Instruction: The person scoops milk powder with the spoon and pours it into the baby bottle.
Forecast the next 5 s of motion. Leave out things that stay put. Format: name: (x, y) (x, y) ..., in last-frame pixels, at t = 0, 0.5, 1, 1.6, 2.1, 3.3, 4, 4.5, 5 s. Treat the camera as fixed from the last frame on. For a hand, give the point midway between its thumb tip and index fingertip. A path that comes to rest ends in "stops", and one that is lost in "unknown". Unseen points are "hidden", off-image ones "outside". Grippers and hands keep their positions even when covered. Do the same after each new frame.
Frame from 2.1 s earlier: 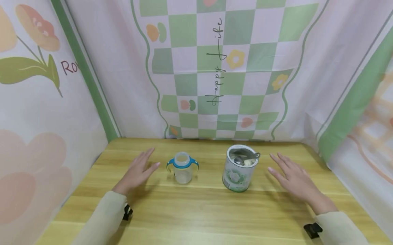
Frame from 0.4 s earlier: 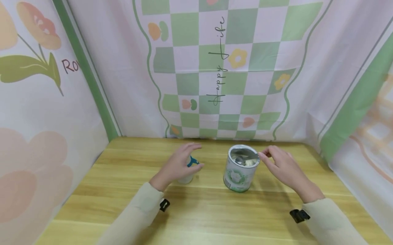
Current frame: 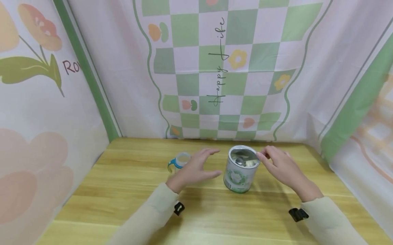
metal measuring spoon: (248, 159) (248, 159) (247, 158) (248, 159) (247, 157) (240, 161) (244, 159) (246, 157) (248, 157)
left hand: (229, 161) (242, 160) (249, 156) stops
right hand: (266, 157) (266, 158) (266, 159) (266, 158) (260, 157) (251, 162) (255, 158) (263, 157) (266, 156)

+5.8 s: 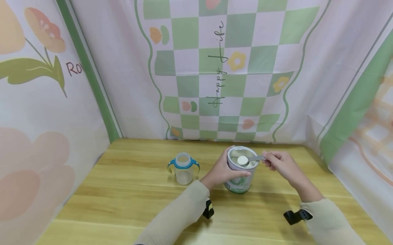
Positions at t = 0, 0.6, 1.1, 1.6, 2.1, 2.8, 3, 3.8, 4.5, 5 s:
metal measuring spoon: (252, 159) (251, 157) (248, 153) (241, 149) (230, 147) (209, 146) (205, 146) (194, 151) (189, 153) (188, 157)
left hand: (250, 157) (249, 156) (245, 156) (230, 150) (214, 146) (193, 157) (194, 161) (191, 162) stops
right hand: (271, 157) (270, 155) (268, 150) (261, 149) (249, 147) (227, 146) (223, 147) (210, 152) (204, 154) (201, 158)

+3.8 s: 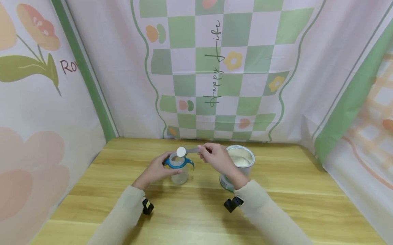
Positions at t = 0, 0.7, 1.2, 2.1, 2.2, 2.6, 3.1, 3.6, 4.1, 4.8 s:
metal measuring spoon: (190, 150) (186, 152) (185, 156) (185, 159) (185, 159) (185, 159) (185, 159) (185, 159) (186, 157) (189, 151)
right hand: (206, 151) (200, 153) (198, 157) (200, 163) (200, 163) (201, 164) (200, 163) (200, 163) (200, 160) (205, 154)

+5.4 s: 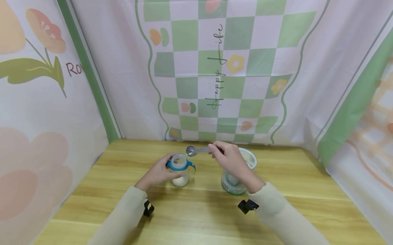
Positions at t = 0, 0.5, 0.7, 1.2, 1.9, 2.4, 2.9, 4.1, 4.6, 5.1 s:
metal measuring spoon: (200, 150) (213, 147) (220, 147) (232, 147) (246, 153) (246, 156) (246, 157) (240, 160) (240, 162) (238, 164)
left hand: (190, 164) (192, 161) (194, 159) (200, 157) (218, 157) (231, 160) (239, 160) (249, 160) stops
right hand: (217, 150) (230, 146) (237, 146) (250, 148) (263, 154) (262, 155) (260, 154) (252, 157) (249, 160) (248, 164)

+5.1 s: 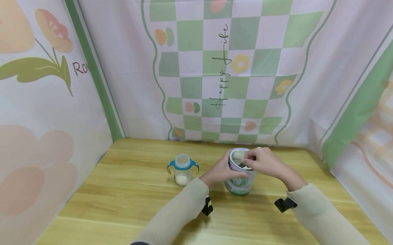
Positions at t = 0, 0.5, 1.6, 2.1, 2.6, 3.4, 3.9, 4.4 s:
metal measuring spoon: (242, 164) (245, 161) (248, 158) (252, 157) (254, 158) (252, 152) (247, 150) (239, 148)
left hand: (253, 162) (252, 162) (252, 161) (252, 161) (252, 161) (252, 161) (250, 160) (238, 155)
right hand: (252, 164) (257, 159) (264, 154) (271, 153) (274, 154) (272, 149) (266, 146) (259, 144)

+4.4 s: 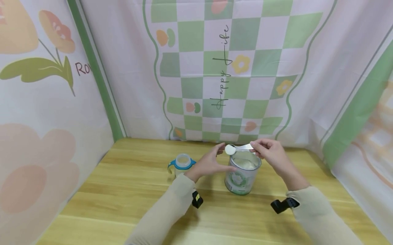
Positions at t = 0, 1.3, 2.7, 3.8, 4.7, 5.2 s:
metal measuring spoon: (239, 148) (208, 151) (192, 153) (190, 158) stops
left hand: (238, 155) (203, 154) (194, 161) stops
right hand: (259, 145) (225, 148) (207, 151) (202, 158) (202, 165) (203, 167)

